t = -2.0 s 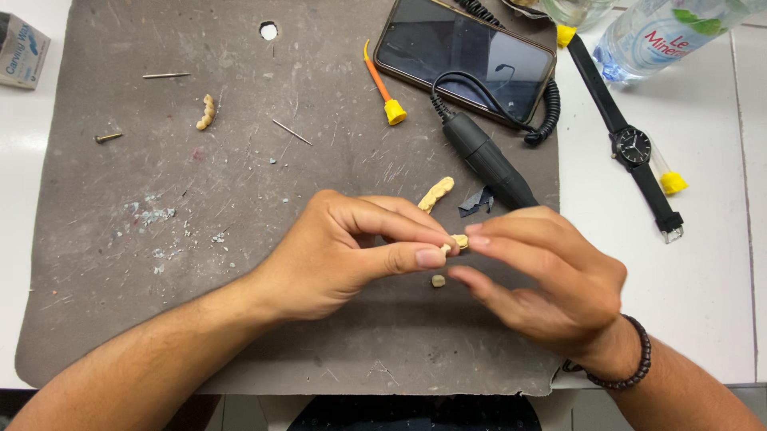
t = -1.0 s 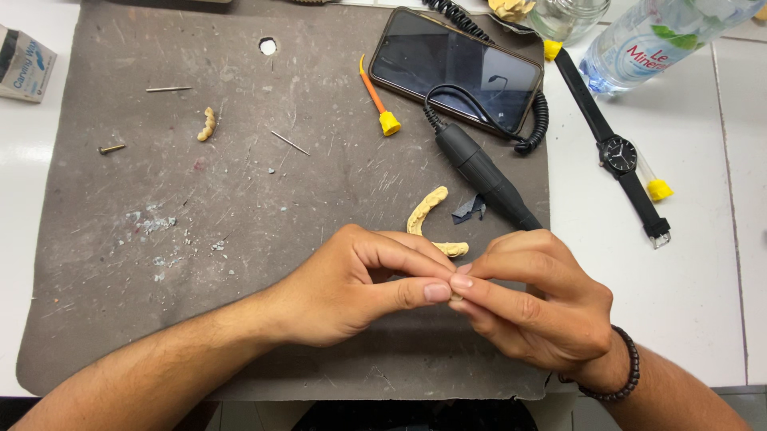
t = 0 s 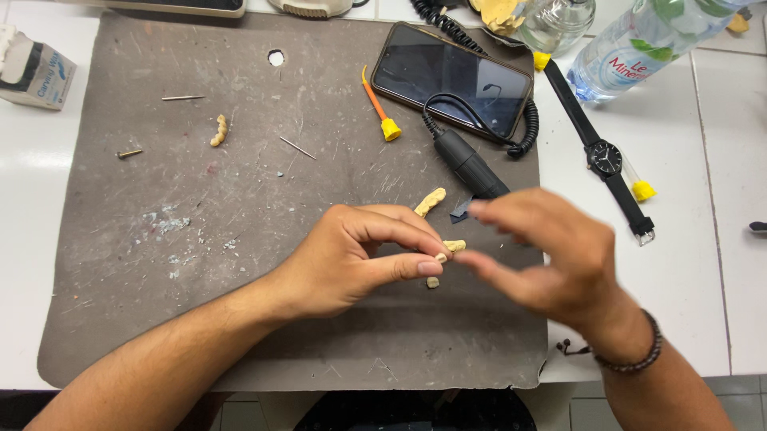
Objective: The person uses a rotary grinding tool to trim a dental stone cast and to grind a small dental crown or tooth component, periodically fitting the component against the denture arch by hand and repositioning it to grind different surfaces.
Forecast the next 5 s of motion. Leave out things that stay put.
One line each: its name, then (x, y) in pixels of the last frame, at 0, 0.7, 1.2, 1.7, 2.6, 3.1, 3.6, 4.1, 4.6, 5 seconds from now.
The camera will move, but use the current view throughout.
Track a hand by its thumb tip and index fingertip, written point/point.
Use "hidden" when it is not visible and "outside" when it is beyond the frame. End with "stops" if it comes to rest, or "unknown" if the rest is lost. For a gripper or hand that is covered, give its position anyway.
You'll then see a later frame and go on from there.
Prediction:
black rotary grinding handpiece: (472, 169) (657, 254) (639, 309) (619, 328) (595, 330) (598, 328) (594, 335) (594, 335) (598, 336) (590, 337)
small ivory dental crown: (441, 257) (444, 286) (444, 298) (438, 297) stops
left hand: (432, 270)/(444, 258) (430, 297)/(443, 283) (428, 306)/(439, 290) (425, 305)/(434, 292) stops
right hand: (461, 254)/(478, 206) (592, 285)/(565, 256) (504, 320)/(512, 293) (473, 320)/(491, 289) (462, 322)/(475, 295) (463, 326)/(478, 298) (460, 320)/(474, 294) (461, 320)/(474, 294) (463, 324)/(480, 299) (459, 322)/(472, 299)

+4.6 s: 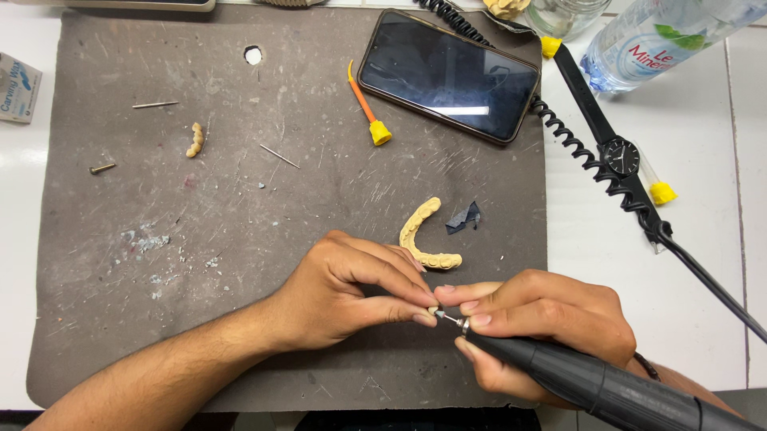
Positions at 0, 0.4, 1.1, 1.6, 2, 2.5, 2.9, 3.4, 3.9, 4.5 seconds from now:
black rotary grinding handpiece: (602, 388) (592, 388) (592, 393) (633, 360) (614, 347) (578, 372) (570, 372) (571, 374) (612, 371) (597, 368)
small ivory dental crown: (433, 311) (432, 309) (432, 308) (437, 351) (441, 342) (445, 332) (448, 331) (441, 335) (434, 311) (436, 307)
left hand: (421, 318)/(428, 308) (420, 316)/(427, 306) (422, 317)/(429, 306) (425, 361)/(438, 349) (425, 410)/(433, 409) (432, 323)/(447, 334) (430, 334)/(454, 332) (426, 346)/(440, 329) (423, 317)/(428, 300) (425, 317)/(427, 299)
right hand: (462, 336)/(479, 313) (457, 334)/(470, 313) (458, 334)/(470, 314) (507, 329)/(534, 294) (522, 330)/(542, 288) (460, 348)/(499, 307) (455, 345)/(501, 305) (470, 355)/(495, 306) (482, 348)/(490, 312) (468, 339)/(473, 310)

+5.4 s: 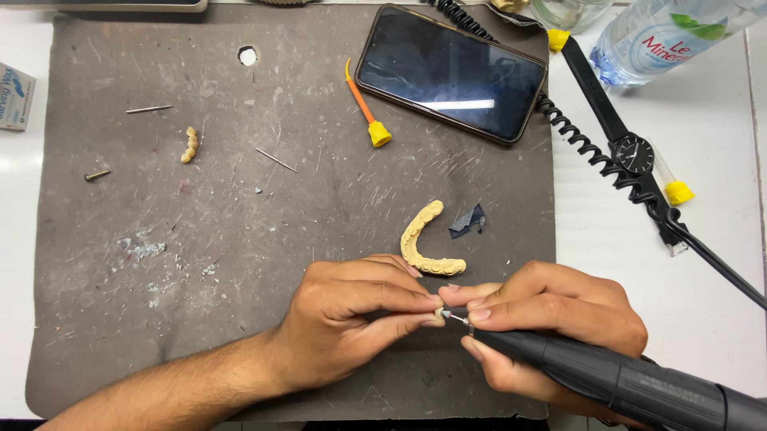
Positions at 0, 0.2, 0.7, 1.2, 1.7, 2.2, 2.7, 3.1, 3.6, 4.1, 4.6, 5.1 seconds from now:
black rotary grinding handpiece: (606, 376) (606, 378) (603, 377) (643, 349) (596, 313) (499, 311) (499, 314) (503, 314) (551, 299) (558, 304) (567, 311) (564, 324)
small ivory dental crown: (440, 312) (439, 312) (440, 313) (449, 394) (429, 304) hidden hidden hidden hidden hidden hidden hidden
yellow horseshoe dental stone cast: (409, 244) (409, 244) (409, 244) (409, 244) (409, 244) (414, 258) (414, 260) (417, 260) (424, 265) (425, 269) (428, 270) (425, 283)
left hand: (428, 322)/(430, 305) (427, 324)/(430, 304) (428, 323)/(431, 304) (431, 398)/(446, 382) (416, 321)/(414, 302) (402, 284)/(408, 268) (404, 285)/(406, 272) (402, 285)/(409, 270) (403, 282)/(416, 260) (404, 292)/(413, 266) (405, 290)/(415, 263) (406, 307)/(413, 281)
right hand: (473, 343)/(478, 315) (473, 345)/(477, 317) (468, 341)/(472, 311) (529, 312)/(527, 274) (489, 255)/(496, 234) (429, 282)/(440, 248) (429, 286)/(436, 253) (434, 282)/(443, 246) (450, 272)/(472, 232) (454, 276)/(474, 231) (461, 275)/(487, 232) (458, 293)/(479, 248)

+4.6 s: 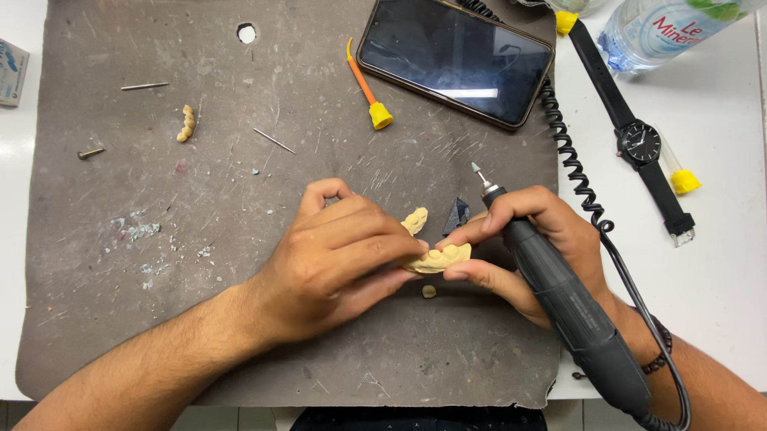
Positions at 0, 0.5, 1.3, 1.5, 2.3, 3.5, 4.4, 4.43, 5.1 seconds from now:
black rotary grinding handpiece: (568, 302) (564, 315) (566, 324) (574, 327) (572, 368) (541, 335) (539, 343) (539, 343) (575, 322)
yellow horseshoe dental stone cast: (428, 257) (424, 271) (430, 276) (441, 274) (463, 360) (447, 277) (446, 283) stops
left hand: (404, 278)/(414, 250) (405, 296)/(412, 269) (410, 302)/(417, 271) (413, 295)/(424, 262) (425, 354)/(451, 329) (424, 277)/(441, 245) (427, 275)/(439, 253) (427, 274)/(437, 254) (423, 270)/(451, 235)
right hand: (460, 265)/(488, 221) (457, 283)/(480, 237) (463, 292)/(492, 246) (464, 299)/(510, 239) (509, 369)/(516, 365) (444, 294)/(514, 258) (441, 300)/(511, 266) (444, 306)/(513, 266) (474, 271)/(520, 227)

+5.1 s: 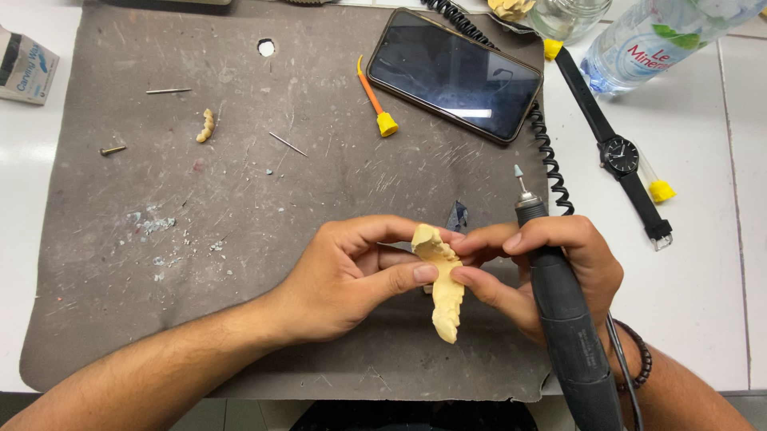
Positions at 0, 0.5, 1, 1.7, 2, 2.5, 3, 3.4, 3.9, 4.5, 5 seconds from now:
black rotary grinding handpiece: (566, 321) (586, 314) (586, 314) (585, 312) (586, 312) (549, 353) (550, 354) (564, 365) (565, 365) (558, 365) (571, 352)
yellow horseshoe dental stone cast: (443, 283) (455, 303) (453, 308) (452, 309) (451, 313) (433, 304) (435, 307) (451, 310) (445, 317) (440, 321) (449, 322)
left hand: (423, 271)/(449, 239) (433, 297)/(451, 270) (435, 295)/(454, 256) (435, 295)/(454, 256) (436, 293)/(458, 253) (428, 281)/(452, 257) (434, 288)/(451, 261) (433, 297)/(448, 268) (432, 300)/(450, 271) (437, 311)/(452, 278) (441, 314)/(450, 278)
right hand: (470, 275)/(513, 231) (479, 277)/(519, 232) (479, 275)/(520, 229) (479, 277)/(519, 229) (479, 278)/(521, 231) (457, 309)/(521, 276) (460, 307)/(519, 275) (474, 312)/(540, 285) (472, 316)/(542, 287) (469, 324)/(537, 297) (473, 316)/(548, 281)

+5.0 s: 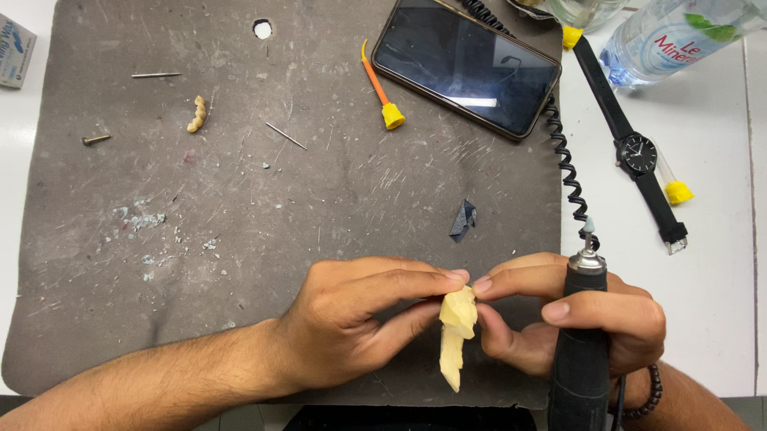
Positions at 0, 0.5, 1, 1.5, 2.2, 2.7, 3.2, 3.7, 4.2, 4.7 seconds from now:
black rotary grinding handpiece: (581, 362) (573, 355) (572, 349) (634, 320) (609, 300) (594, 298) (600, 302) (666, 310) (635, 326) (621, 331)
small ivory dental crown: hidden hidden hidden (498, 288) (472, 317) (456, 309) (457, 306) (447, 285) (447, 294) (446, 297)
yellow horseshoe dental stone cast: (455, 329) (455, 325) (451, 321) (431, 275) (391, 225) stops
left hand: (444, 316)/(455, 280) (438, 306)/(448, 271) (439, 303)/(450, 269) (421, 268)/(427, 238) (453, 340)/(467, 288) (455, 328)/(447, 299) (450, 325)/(450, 298) (446, 300)/(441, 276) (443, 307)/(439, 284) (442, 310)/(438, 288)
right hand: (479, 319)/(560, 287) (472, 309)/(551, 273) (475, 304)/(544, 268) (513, 287)/(571, 236) (489, 308)/(512, 258) (474, 295)/(491, 266) (482, 290)/(499, 266) (568, 287)/(527, 262) (487, 311)/(497, 290) (476, 312)/(489, 291)

